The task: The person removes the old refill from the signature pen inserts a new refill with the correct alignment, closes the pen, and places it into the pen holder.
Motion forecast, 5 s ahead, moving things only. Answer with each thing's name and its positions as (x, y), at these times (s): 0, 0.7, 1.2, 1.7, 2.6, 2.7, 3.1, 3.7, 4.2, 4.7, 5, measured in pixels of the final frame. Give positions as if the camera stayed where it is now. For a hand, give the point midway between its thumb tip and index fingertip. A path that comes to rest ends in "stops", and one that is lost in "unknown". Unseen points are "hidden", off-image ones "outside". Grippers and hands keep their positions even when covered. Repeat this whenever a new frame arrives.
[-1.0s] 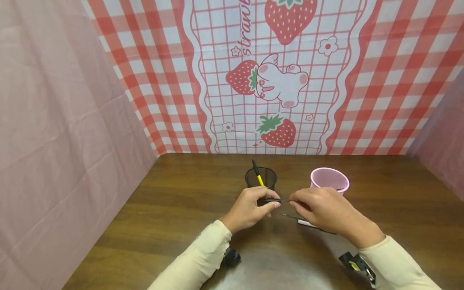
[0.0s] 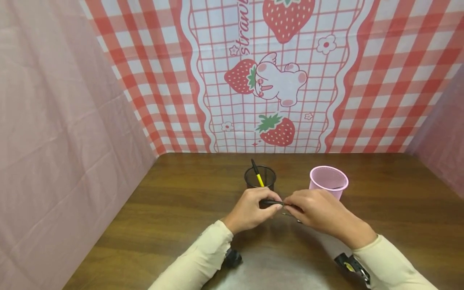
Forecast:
right hand: (288, 206) (282, 200) (287, 202) (299, 199) (295, 202) (293, 203) (293, 204) (291, 196) (298, 193) (307, 208) (313, 215)

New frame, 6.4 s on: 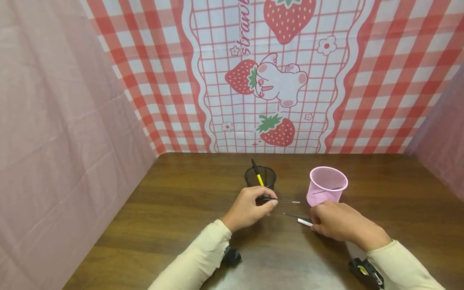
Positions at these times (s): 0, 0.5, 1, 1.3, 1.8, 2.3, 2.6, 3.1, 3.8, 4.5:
white pen barrel with black end: (310, 224) (310, 224) (309, 221) (311, 222) (307, 217) (307, 211) (308, 209) (308, 206) (307, 204) (306, 202)
right hand: (318, 227) (319, 226) (319, 227) (322, 227) (318, 220) (316, 216) (316, 214) (316, 211) (314, 207) (312, 205)

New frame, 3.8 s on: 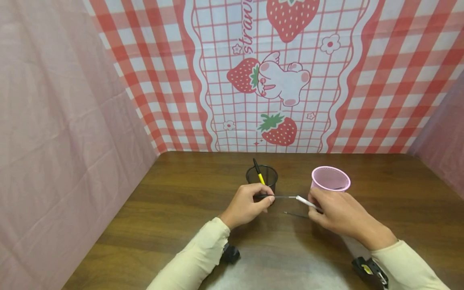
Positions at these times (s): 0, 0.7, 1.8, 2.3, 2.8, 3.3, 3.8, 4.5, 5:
white pen barrel with black end: (310, 205) (309, 202) (307, 201) (305, 201) (303, 200) (301, 201) (300, 202) stops
right hand: (315, 207) (314, 205) (314, 204) (311, 204) (308, 202) (306, 203) (305, 204) stops

